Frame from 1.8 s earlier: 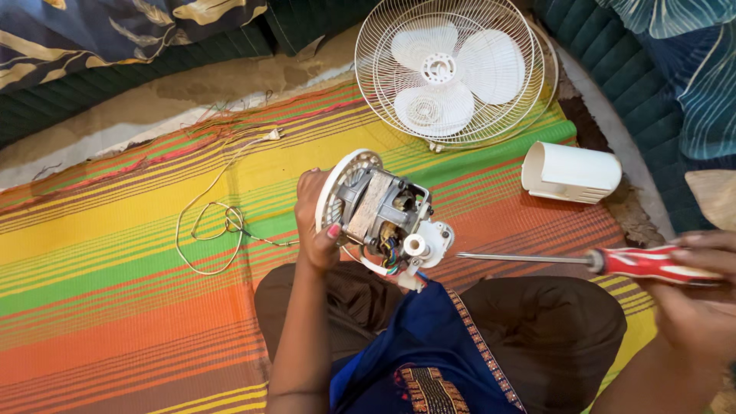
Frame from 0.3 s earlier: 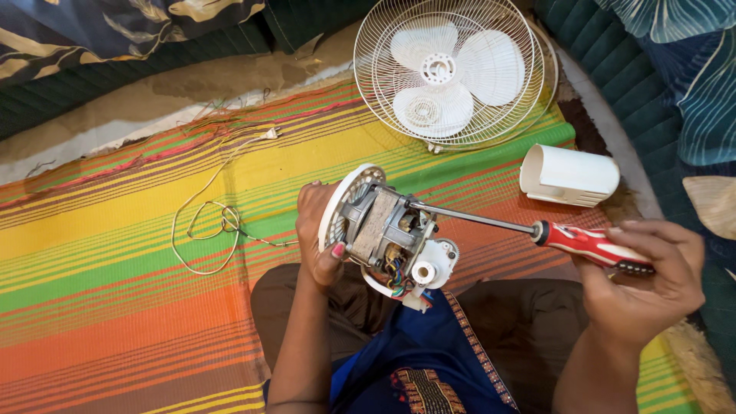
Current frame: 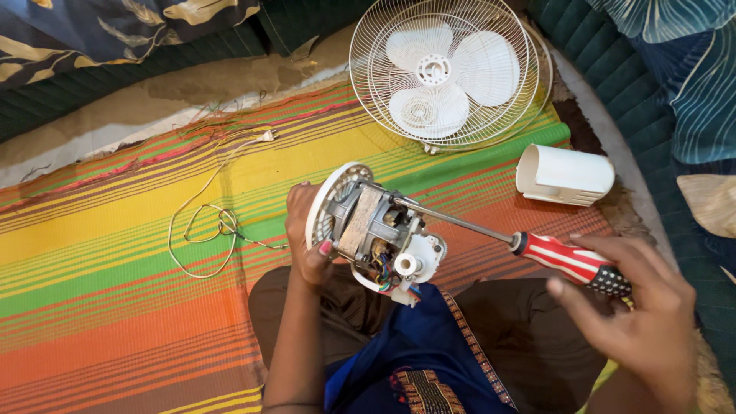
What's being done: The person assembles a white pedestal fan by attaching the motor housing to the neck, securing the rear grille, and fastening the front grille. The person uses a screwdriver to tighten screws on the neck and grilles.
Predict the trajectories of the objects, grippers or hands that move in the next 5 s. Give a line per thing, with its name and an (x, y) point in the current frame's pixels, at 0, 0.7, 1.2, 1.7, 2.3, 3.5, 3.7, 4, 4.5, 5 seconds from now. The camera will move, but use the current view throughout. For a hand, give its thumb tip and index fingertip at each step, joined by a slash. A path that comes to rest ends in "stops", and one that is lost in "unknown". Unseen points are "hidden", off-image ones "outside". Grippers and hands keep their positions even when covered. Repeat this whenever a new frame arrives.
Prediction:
fan motor with white neck: (373, 228) (375, 232) (376, 234) (377, 230) (377, 236) (374, 239) (374, 240) (371, 240) (352, 236) (323, 243)
red and white flag-pattern screwdriver: (527, 244) (539, 261) (542, 249) (544, 268) (547, 255) (538, 274) (537, 266) (525, 264) (558, 268) (507, 269)
left hand: (330, 239)/(335, 186) (331, 246)/(337, 192) (327, 246)/(339, 190) (332, 247)/(343, 193) (328, 250)/(344, 196) (321, 253)/(342, 198) (322, 253)/(343, 200) (320, 252)/(338, 201) (299, 239)/(318, 189) (263, 246)/(272, 181)
right hand: (560, 285)/(586, 245) (598, 327)/(588, 323) (595, 277)/(621, 245) (598, 304)/(629, 300) (615, 284)/(667, 247) (582, 324)/(611, 309) (596, 296)/(621, 266) (575, 309)/(590, 275) (593, 296)/(623, 295) (545, 296)/(575, 290)

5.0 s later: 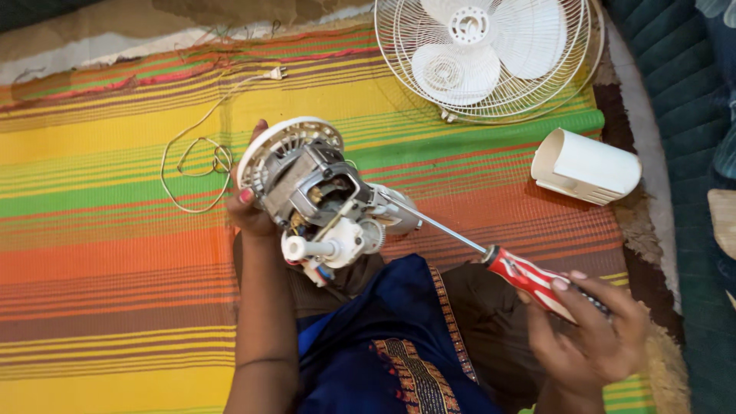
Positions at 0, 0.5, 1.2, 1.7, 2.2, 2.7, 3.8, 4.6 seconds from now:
fan motor with white neck: (313, 198) (296, 198) (297, 197) (310, 180) (311, 177) (318, 181) (298, 166) (296, 171)
red and white flag-pattern screwdriver: (497, 258) (462, 258) (462, 253) (446, 258) (458, 253) (458, 256) (445, 232) (430, 242)
left hand: (248, 191)/(269, 124) (229, 192)/(254, 131) (227, 194)/(247, 155) (239, 182)/(260, 142) (242, 178)/(268, 141) (250, 183)/(271, 131) (231, 166)/(258, 129) (229, 173)/(255, 137)
right hand: (529, 292)/(561, 292) (496, 285)/(520, 283) (498, 283)/(516, 280) (483, 330)/(485, 336) (557, 312)/(536, 270) (486, 309)/(474, 265) (472, 266)/(480, 240) (470, 287)/(455, 262)

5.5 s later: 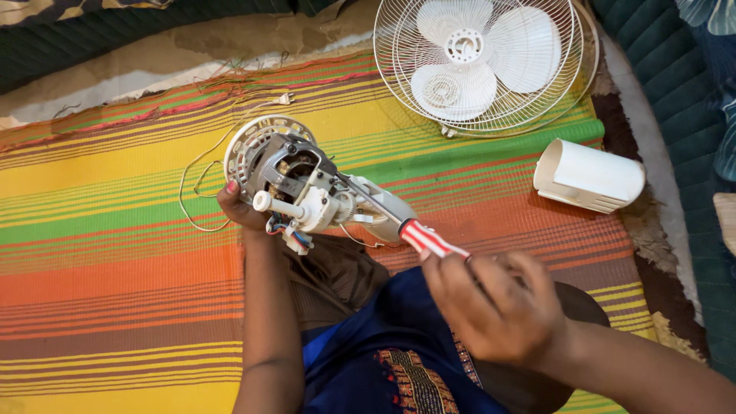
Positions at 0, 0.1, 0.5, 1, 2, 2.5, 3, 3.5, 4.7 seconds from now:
fan motor with white neck: (290, 177) (290, 177) (288, 178) (292, 177) (312, 172) (311, 188) (357, 166) (386, 151) (382, 188)
red and white flag-pattern screwdriver: (412, 231) (412, 231) (419, 226) (421, 225) (459, 225) (466, 225) stops
left hand: (228, 181)/(256, 149) (229, 182)/(257, 149) (227, 182)/(256, 150) (229, 180)/(257, 149) (271, 204)/(269, 148) (278, 217)/(270, 159) (327, 190)/(324, 136) (381, 200)/(364, 122) (395, 209)/(389, 201)
right hand: (445, 267)/(431, 253) (446, 268)/(430, 259) (441, 260)/(452, 224) (455, 260)/(439, 253) (425, 225)/(432, 177) (370, 237)/(375, 192) (386, 220)/(396, 187) (393, 218)/(412, 187) (454, 232)/(464, 198)

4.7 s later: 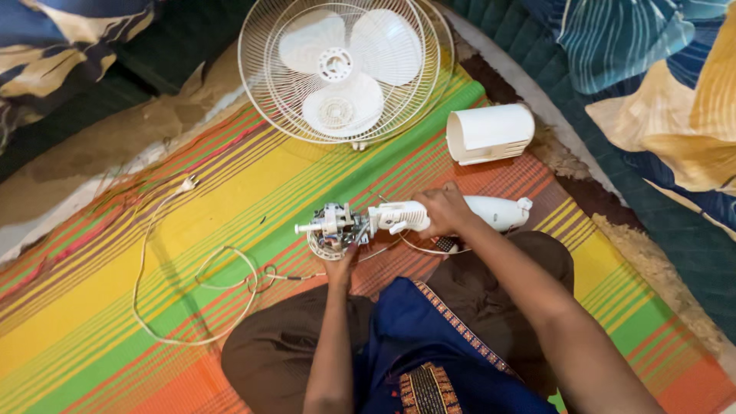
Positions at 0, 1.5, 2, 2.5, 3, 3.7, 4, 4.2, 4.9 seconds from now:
fan motor with white neck: (336, 231) (350, 240) (344, 239) (330, 247) (325, 245) (333, 245) (327, 247) (329, 249) (334, 246)
white plastic motor cover: (490, 133) (491, 142) (423, 175) (353, 233) (330, 252) (313, 252) (309, 250) (310, 253) (316, 239)
left hand: (357, 242)/(346, 237) (340, 255)/(323, 243) (335, 249)/(316, 231) (314, 254)/(320, 232) (311, 255)/(322, 231) (303, 246)/(324, 225) (302, 247)/(318, 227) (301, 242)/(310, 228) (309, 242)/(315, 230)
right hand: (421, 239)/(414, 205) (509, 127)/(508, 132) (458, 202)/(468, 126) (385, 260)/(387, 183) (366, 282)/(359, 205) (341, 286)/(319, 212) (337, 282)/(310, 212) (343, 284)/(314, 214) (343, 265)/(311, 205)

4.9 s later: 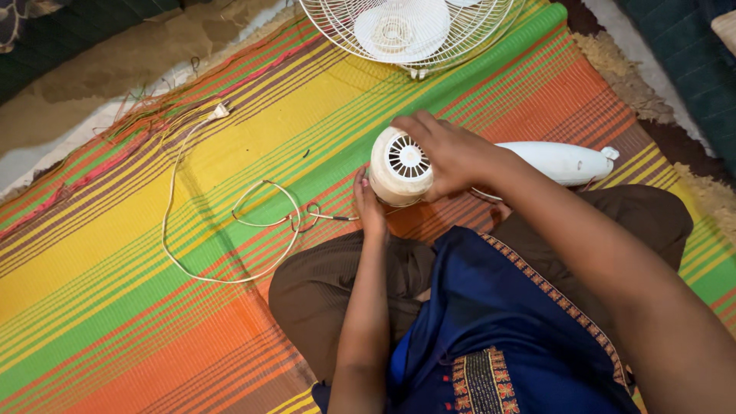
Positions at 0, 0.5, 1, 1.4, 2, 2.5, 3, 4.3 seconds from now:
fan motor with white neck: (389, 186) (397, 190) (402, 191) (404, 190) (480, 140) (710, 55) outside (731, 24)
white plastic motor cover: (403, 164) (404, 156) (407, 159) (416, 158) (609, 124) outside outside outside
left hand: (363, 180)/(366, 168) (364, 181)/(387, 167) (362, 176)/(382, 157) (378, 177)/(384, 157) (504, 159)/(443, 87) (724, 78)/outside outside (683, 115)/outside
right hand: (425, 199)/(396, 123) (438, 182)/(397, 110) (417, 188)/(406, 112) (431, 185)/(412, 103) (676, 203)/outside outside outside outside

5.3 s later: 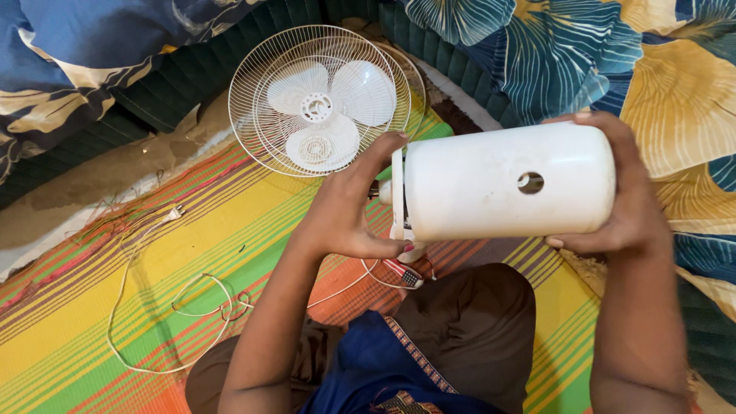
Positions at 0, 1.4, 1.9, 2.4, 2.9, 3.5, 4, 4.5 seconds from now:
fan motor with white neck: (405, 193) (421, 198) (414, 194) (432, 196) (428, 213) (349, 227) (365, 211) (379, 224)
white plastic motor cover: (508, 183) (496, 187) (481, 179) (471, 160) (461, 175) (389, 178) (380, 221) (389, 235)
left hand: (402, 243)/(400, 137) (425, 268)/(405, 137) (391, 234)/(398, 140) (408, 195)/(399, 167) (410, 224)/(409, 165) (322, 239)/(321, 163) (375, 183)/(362, 183) (384, 188)/(377, 197)
right hand: (552, 245)/(579, 121) (553, 223)/(556, 118) (538, 216)/(534, 112) (493, 235)/(560, 127) (452, 267)/(537, 134) (387, 292)/(486, 156) (398, 226)/(402, 206) (411, 224)/(390, 222)

